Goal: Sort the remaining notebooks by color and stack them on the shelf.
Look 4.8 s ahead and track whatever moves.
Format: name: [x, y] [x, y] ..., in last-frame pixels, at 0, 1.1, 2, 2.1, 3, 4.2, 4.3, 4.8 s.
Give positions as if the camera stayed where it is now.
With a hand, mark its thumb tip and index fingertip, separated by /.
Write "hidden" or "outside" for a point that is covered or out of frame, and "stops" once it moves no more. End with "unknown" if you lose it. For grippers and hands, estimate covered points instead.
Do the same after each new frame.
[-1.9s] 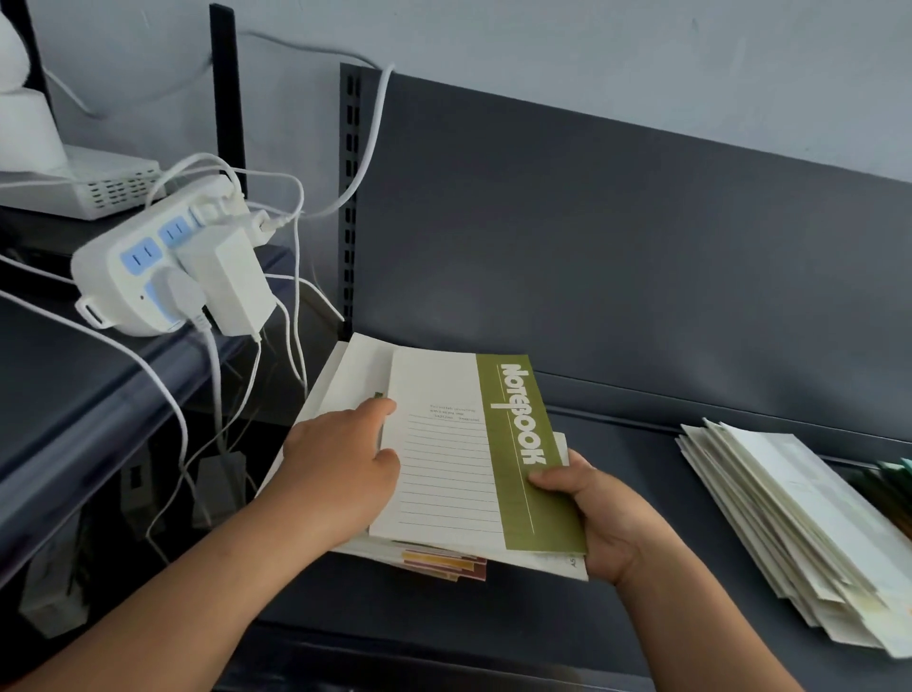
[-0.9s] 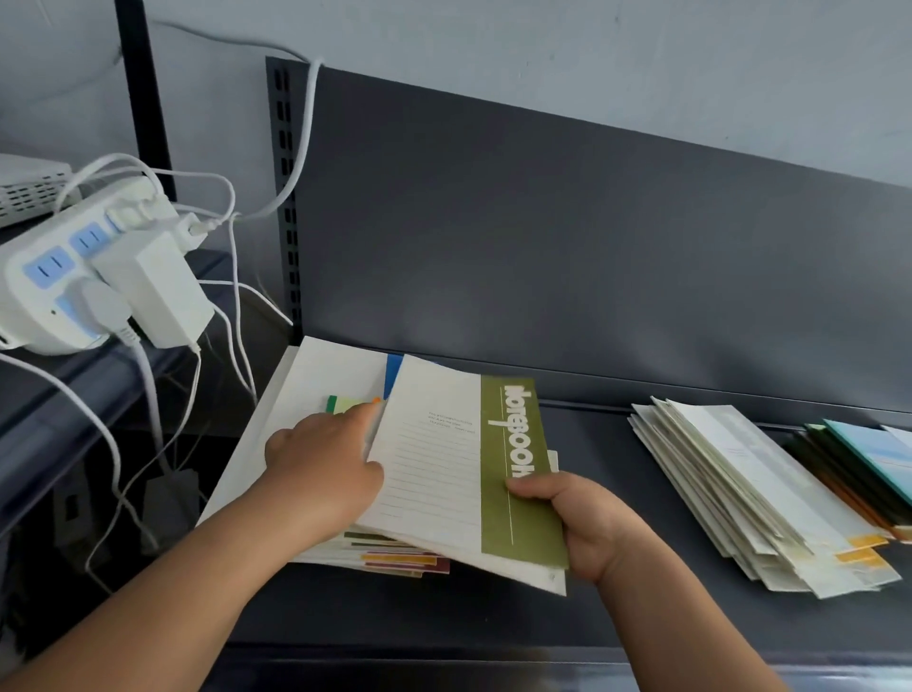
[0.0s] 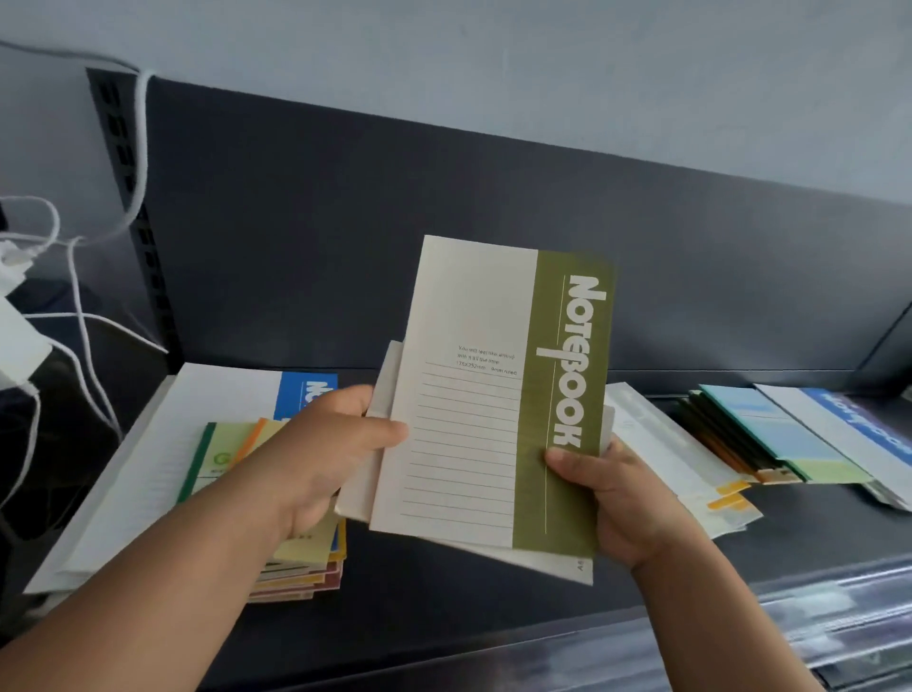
white notebook with olive band: [496, 397] [842, 395] outside outside [894, 447] stops
gray and orange-banded notebook pair: [382, 457] [722, 399] [871, 382] [869, 382] [854, 391] [732, 396] [720, 399] [678, 436]
left hand: [404, 428]/[421, 412] [779, 409]/[802, 393] [885, 398]/[906, 377] [877, 397]/[896, 377] [883, 402]/[894, 380] [752, 439]/[756, 410] [739, 440]/[740, 411] [696, 455]/[660, 446]
right hand: [541, 462]/[521, 430] [861, 438]/[871, 428] outside outside outside/[897, 384] [796, 437]/[785, 428] [793, 431]/[774, 419] [742, 461]/[726, 423]

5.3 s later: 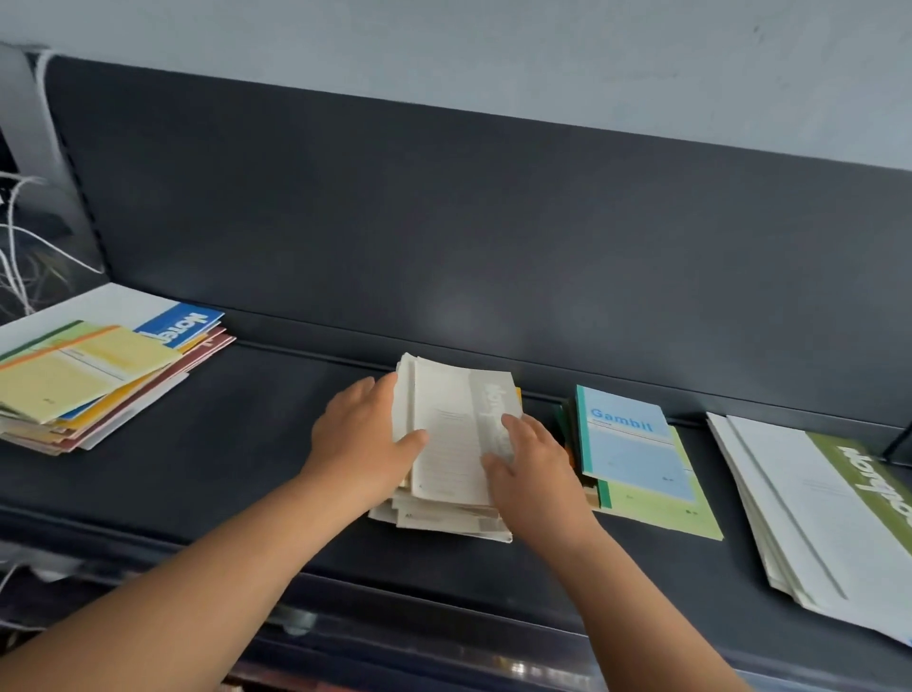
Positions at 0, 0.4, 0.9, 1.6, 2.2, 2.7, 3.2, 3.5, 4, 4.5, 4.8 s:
small yellow and green Gambit notebooks: [78, 368] [78, 368] [78, 368] [108, 383] [146, 391] [185, 395] [407, 375] [574, 415] [631, 442] [669, 449] [669, 449]
left hand: [426, 418]/[393, 365] [346, 401]/[315, 335] [114, 353]/[91, 306] [82, 348]/[102, 341] [112, 352]/[91, 325] [137, 376]/[150, 346] [339, 355]/[349, 311] [516, 394]/[523, 355] [594, 420]/[591, 398] [508, 381]/[497, 338] [334, 345]/[329, 294]
right hand: [484, 449]/[499, 409] [405, 422]/[424, 371] [172, 386]/[210, 347] [126, 383]/[124, 387] [154, 404]/[155, 393] [192, 416]/[183, 381] [432, 406]/[417, 368] [618, 444]/[619, 397] [683, 461]/[678, 449] [546, 397]/[566, 361] [383, 372]/[408, 329]

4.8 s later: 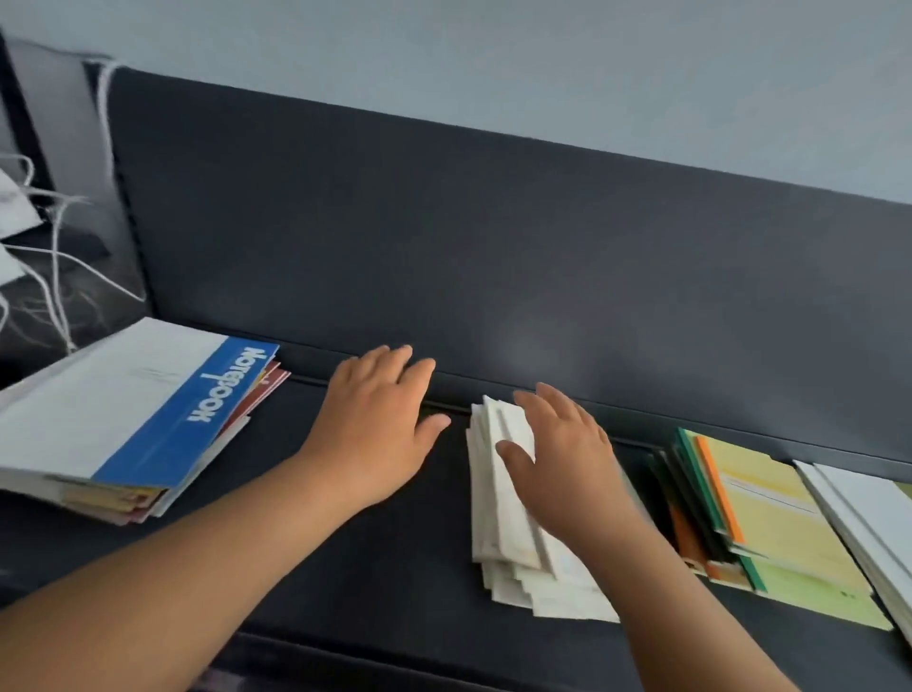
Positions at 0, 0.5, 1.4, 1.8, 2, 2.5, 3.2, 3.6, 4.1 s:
white notebook with blue band: [135, 399] [135, 399] [173, 421] [189, 426] [214, 430] [299, 399] [655, 497] [829, 516] outside
white notebook with olive band: hidden hidden [80, 344] [88, 345] [128, 351] [205, 321] [581, 394] [783, 397] [909, 459]
left hand: [450, 403]/[433, 343] [123, 374]/[102, 343] [91, 384]/[79, 366] [113, 396]/[129, 389] [123, 400]/[139, 394] [205, 368]/[220, 352] [586, 501]/[610, 488] [778, 461]/[818, 500] [910, 486]/outside
right hand: [499, 431]/[515, 380] [229, 413]/[270, 377] [213, 422]/[222, 431] [226, 440]/[236, 444] [246, 447]/[247, 441] [330, 420]/[323, 405] [764, 579]/[757, 575] outside outside

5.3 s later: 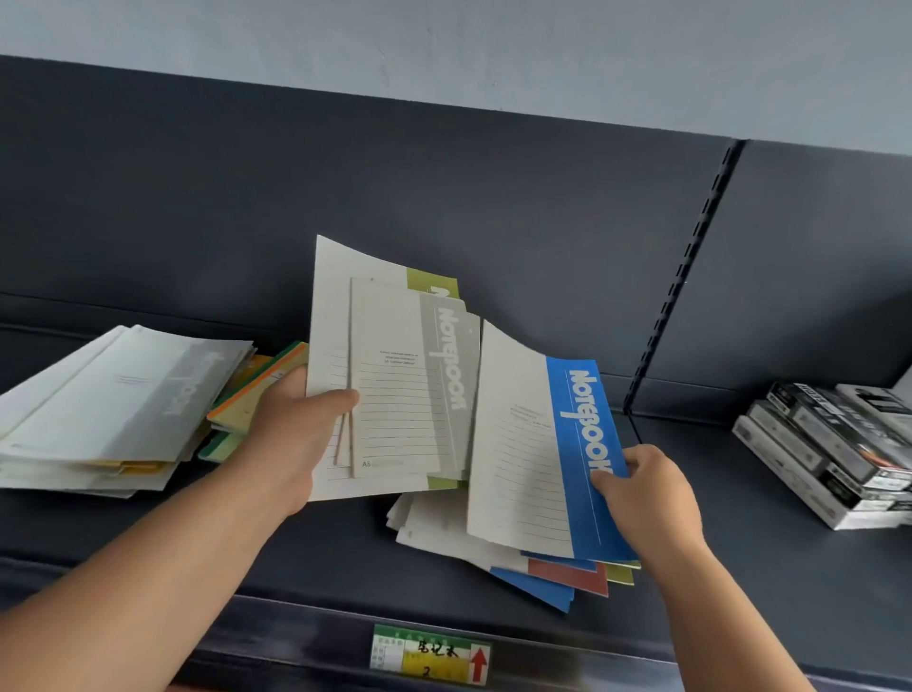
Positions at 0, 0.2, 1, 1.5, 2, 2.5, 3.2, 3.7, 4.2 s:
white notebook with blue band: [549, 449] [544, 468] [560, 456] [560, 456] [560, 456] [560, 456] [560, 456] [560, 456] hidden
white notebooks with gray band: [413, 380] [396, 374] [173, 337] [101, 334] [159, 370] [160, 396] [135, 380] stops
white notebook with olive band: [356, 342] [320, 346] [12, 308] outside outside outside [105, 313] [417, 358] [509, 469]
white notebook with orange band: hidden hidden hidden hidden hidden hidden [16, 276] [272, 330] [366, 352]
left hand: [356, 390]/[364, 362] [328, 387]/[337, 359] [35, 362]/[43, 331] outside outside outside [13, 301]/[8, 300] [212, 305]/[236, 305] [295, 329]/[323, 330]
right hand: [598, 464]/[611, 468] [600, 483]/[618, 477] [228, 360]/[229, 366] [107, 363]/[135, 348] [162, 384]/[186, 369] [161, 393]/[177, 367] [216, 373]/[214, 361] [478, 410]/[474, 388] [573, 491]/[592, 465]

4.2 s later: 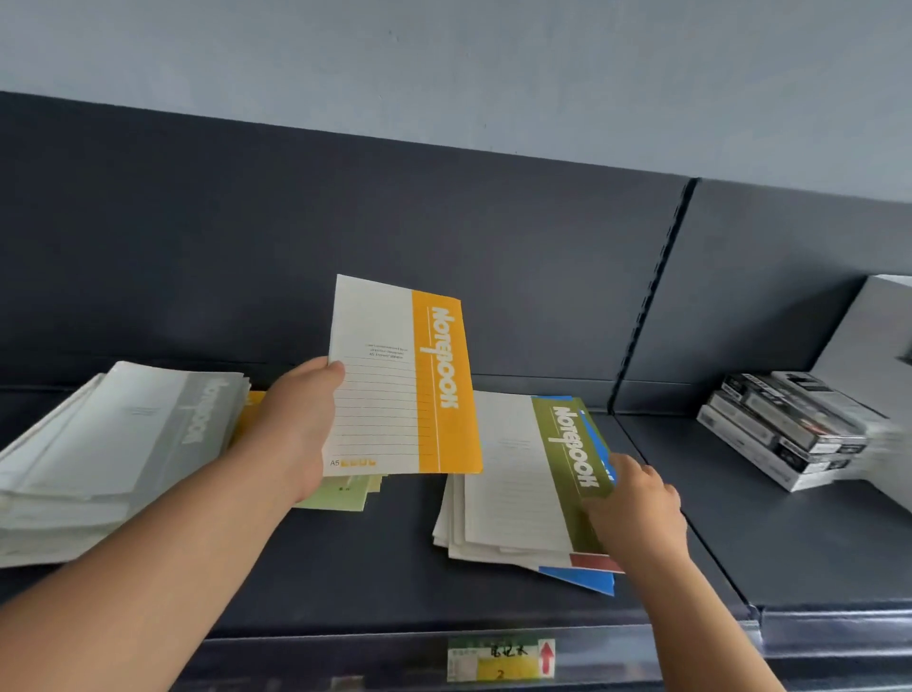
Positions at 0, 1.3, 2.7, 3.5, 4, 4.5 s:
white notebook with olive band: [534, 475] [509, 466] stops
white notebook with orange band: [403, 380] [149, 442] [91, 414] stops
left hand: [340, 363]/[369, 363] outside outside outside outside outside
right hand: [596, 488]/[606, 462] [144, 475]/[171, 444] outside outside outside outside

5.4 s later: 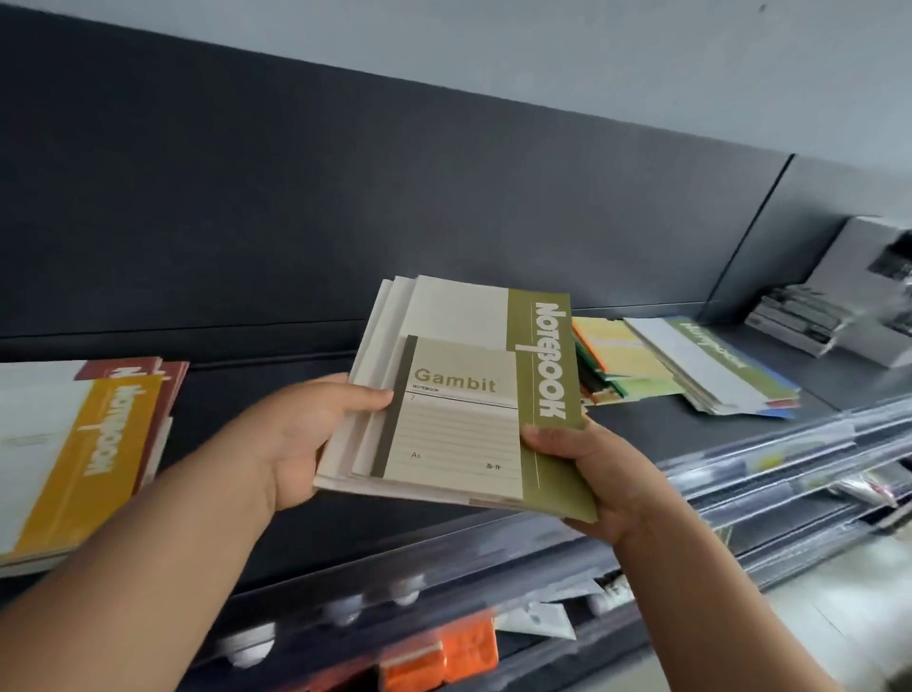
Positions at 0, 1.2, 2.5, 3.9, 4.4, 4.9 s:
small beige Gambit notebook: [450, 417] [674, 328] [630, 335] [626, 345] stops
stack of olive-banded notebooks: [467, 392] [647, 290] [585, 296] [781, 340] [764, 355] [758, 359]
left hand: [396, 400]/[405, 394] [620, 317]/[617, 301] [583, 337]/[578, 317] [774, 346]/[766, 340] [738, 366]/[738, 362] [727, 363]/[699, 361]
right hand: [513, 442]/[504, 409] [695, 353]/[709, 339] [656, 345]/[653, 347] [816, 364]/[803, 356] [806, 368]/[800, 367] [800, 363]/[795, 359]

